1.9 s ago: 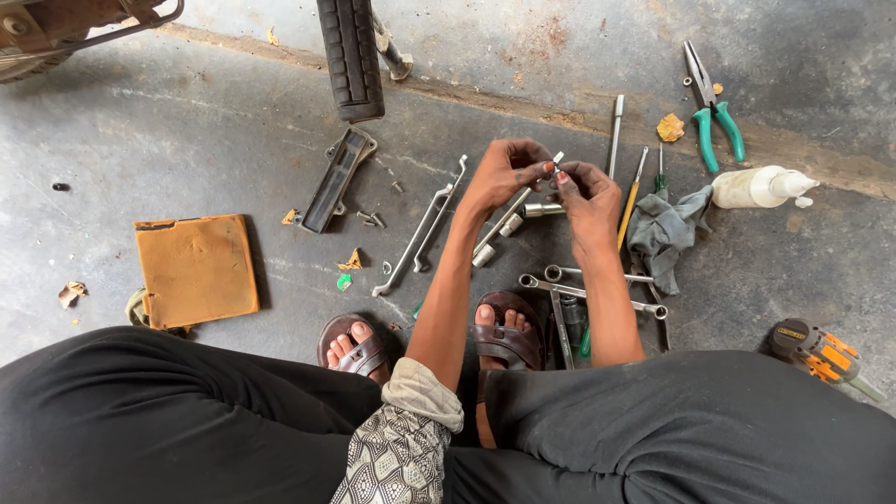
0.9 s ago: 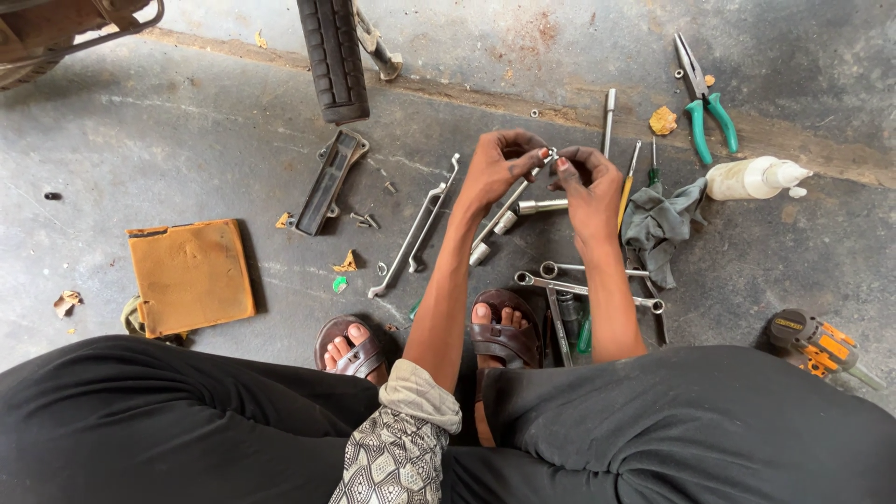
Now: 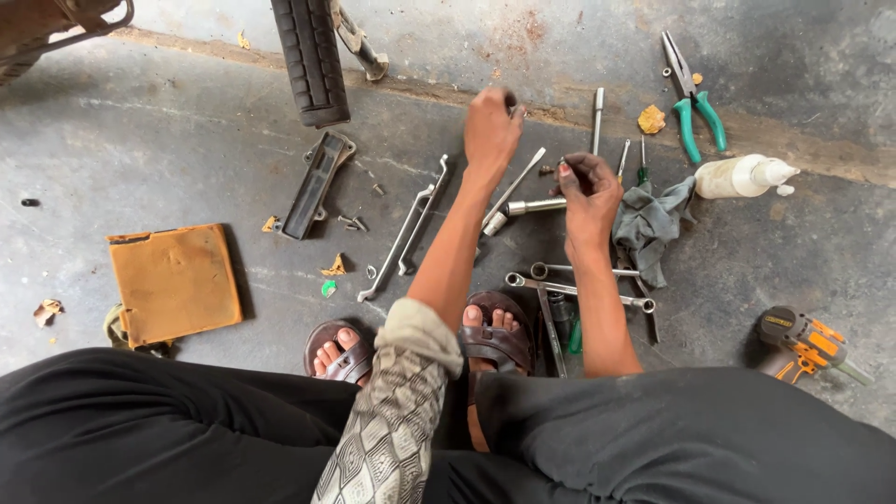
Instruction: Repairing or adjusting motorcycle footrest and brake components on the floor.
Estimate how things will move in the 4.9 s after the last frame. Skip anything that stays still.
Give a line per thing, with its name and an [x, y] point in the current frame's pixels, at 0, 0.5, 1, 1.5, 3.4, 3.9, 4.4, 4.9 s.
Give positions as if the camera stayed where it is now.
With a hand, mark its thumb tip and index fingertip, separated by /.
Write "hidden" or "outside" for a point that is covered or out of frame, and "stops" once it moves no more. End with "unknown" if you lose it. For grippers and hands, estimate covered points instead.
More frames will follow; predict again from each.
left hand: [523, 108]/[512, 106] [517, 106]/[507, 107] outside outside outside outside outside outside
right hand: [561, 166]/[565, 159] [566, 134]/[570, 124] outside outside unknown

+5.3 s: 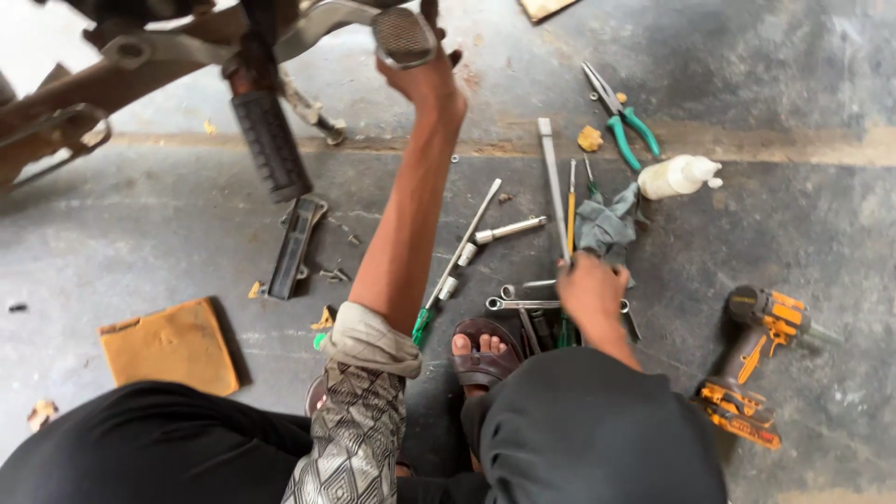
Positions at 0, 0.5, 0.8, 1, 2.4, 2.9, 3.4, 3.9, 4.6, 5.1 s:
T-handle socket wrench: [556, 199] [538, 108] [532, 107] [531, 102] [554, 120] [560, 126] [533, 102] [519, 83] [519, 75] [527, 92]
grey cloth rag: [606, 224] [606, 224] [606, 224] [606, 224] [606, 224] [606, 224] [606, 224] [586, 177] hidden hidden
left hand: [428, 5]/[412, 12] [421, 3]/[419, 5] [425, 2]/outside [423, 2]/outside [509, 3]/[529, 13] [515, 2]/[527, 16] [507, 37]/[519, 51] [552, 173]/[541, 166] outside [400, 67]/[391, 61]
right hand: [563, 260]/[571, 260] [591, 195]/[595, 174] [578, 181]/[584, 161] [582, 177]/[585, 154] [609, 213]/[611, 210] [628, 200]/[605, 218] [585, 166]/[576, 132] [584, 151]/[575, 124] [585, 150]/[579, 124] [580, 152]/[559, 142]

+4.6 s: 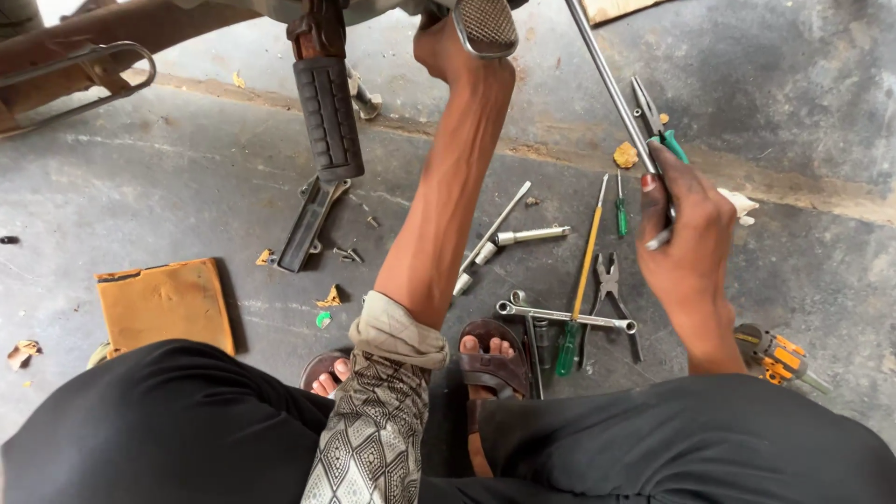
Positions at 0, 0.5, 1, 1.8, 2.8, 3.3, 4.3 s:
T-handle socket wrench: [613, 91] [612, 109] [587, 182] [573, 263] stops
left hand: outside [461, 55]/[451, 47] outside [445, 6]/[445, 2] [457, 1]/outside [454, 4]/outside [437, 5]/outside
right hand: [657, 178]/[656, 150] [650, 178]/[626, 164] [609, 266]/[611, 236] [609, 253]/[611, 249] [563, 156]/[563, 151] [559, 155]/[556, 151] [551, 5]/outside

